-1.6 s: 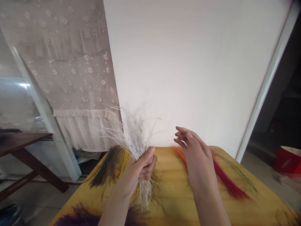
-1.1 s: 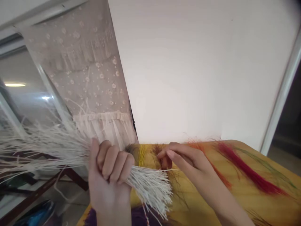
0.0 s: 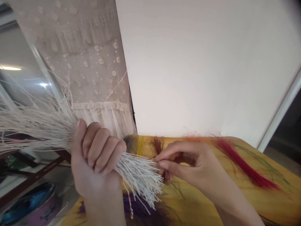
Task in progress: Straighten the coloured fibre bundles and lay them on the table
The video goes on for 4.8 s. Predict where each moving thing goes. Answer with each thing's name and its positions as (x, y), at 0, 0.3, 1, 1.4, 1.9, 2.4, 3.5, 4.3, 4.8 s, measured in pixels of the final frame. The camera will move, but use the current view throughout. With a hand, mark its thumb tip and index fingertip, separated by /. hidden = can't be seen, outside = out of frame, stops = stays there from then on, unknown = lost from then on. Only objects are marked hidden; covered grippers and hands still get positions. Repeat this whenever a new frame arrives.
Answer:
white fibre bundle: (75, 138) (82, 136) (85, 137) (78, 141) (67, 154) (65, 152) (67, 153) (65, 158) (62, 160)
left hand: (87, 121)/(86, 152) (99, 119)/(95, 148) (98, 122)/(113, 104) (83, 120)/(89, 150) (37, 135)/(61, 160) (43, 136)/(60, 162) (57, 128)/(63, 156) (63, 134)/(66, 160) (61, 141)/(64, 163)
right hand: (157, 163)/(157, 165) (155, 157)/(154, 159) (156, 156)/(155, 159) (158, 152)/(158, 153) (159, 171)/(159, 170) (160, 176)/(159, 168) (156, 167)/(150, 172) (155, 168)/(154, 158) (153, 177)/(153, 177)

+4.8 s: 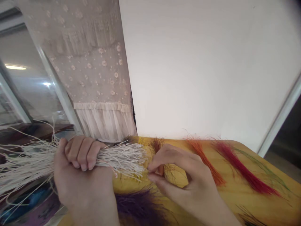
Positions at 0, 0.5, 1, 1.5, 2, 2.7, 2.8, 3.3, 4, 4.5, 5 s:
white fibre bundle: (63, 158) (63, 158) (70, 156) (68, 156) (69, 156) (90, 129) (91, 130) (122, 121) (131, 124) (132, 122) (115, 126)
left hand: (63, 140)/(66, 161) (69, 136)/(70, 159) (82, 136)/(79, 155) (77, 136)/(76, 157) (84, 137)/(79, 155) (115, 120)/(115, 140) (123, 119)/(121, 138) (138, 118)/(135, 134) (144, 121)/(139, 142) (145, 119)/(139, 139) (131, 121)/(131, 134)
right hand: (149, 177)/(149, 176) (146, 174)/(147, 179) (151, 162)/(150, 166) (149, 166)/(147, 167) (157, 159)/(161, 156) (152, 143)/(139, 141) (155, 142)/(137, 144) (156, 141)/(152, 136) (142, 157)/(134, 147) (142, 154)/(143, 158) (174, 132)/(170, 138)

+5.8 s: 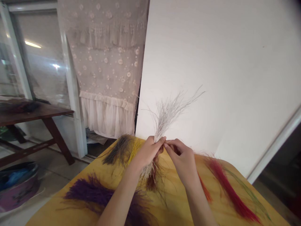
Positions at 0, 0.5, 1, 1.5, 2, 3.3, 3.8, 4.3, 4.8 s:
white fibre bundle: (158, 135) (164, 138) (152, 135) (150, 133) (132, 124) (144, 124) (143, 125) (156, 139) (159, 144)
left hand: (168, 137)/(161, 150) (173, 141)/(168, 146) (161, 137)/(152, 153) (160, 134)/(150, 151) (145, 120)/(140, 136) (161, 125)/(149, 140) (160, 127)/(152, 140) (165, 134)/(167, 147) (169, 142)/(170, 151)
right hand: (164, 145)/(163, 147) (233, 155)/(229, 147) (169, 142)/(165, 130) (166, 145)/(162, 152) (199, 138)/(187, 138) (160, 146)/(151, 143) (141, 168)/(140, 168) (163, 154)/(162, 145) (156, 160)/(158, 159)

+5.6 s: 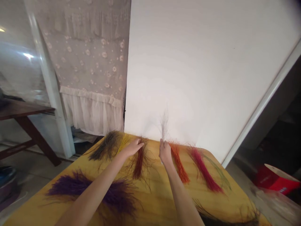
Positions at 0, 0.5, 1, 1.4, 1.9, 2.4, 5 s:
white fibre bundle: (164, 138) (159, 145) (162, 144) (160, 145) (160, 145) (159, 145) hidden
reddish-brown fibre bundle: (139, 160) (139, 160) (139, 160) (139, 160) (139, 160) (139, 160) (147, 161)
left hand: (145, 143)/(145, 140) (141, 147)/(140, 144) (138, 148)/(138, 145) (136, 149)/(137, 147) (133, 155)/(134, 152) (129, 154)/(131, 149) (156, 153)/(155, 150)
right hand: (158, 140)/(158, 142) (154, 146)/(154, 146) (156, 147)/(156, 147) stops

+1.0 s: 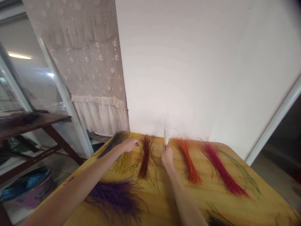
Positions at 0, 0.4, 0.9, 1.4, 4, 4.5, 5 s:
white fibre bundle: (166, 141) (165, 142) (164, 143) (163, 142) hidden hidden (175, 137)
reddish-brown fibre bundle: (145, 158) (145, 158) (145, 158) (145, 158) (152, 160) (154, 160) (156, 160)
left hand: (141, 146)/(142, 144) (140, 148)/(141, 145) (136, 154)/(138, 151) (133, 153)/(136, 148) (161, 151)/(159, 148) unknown

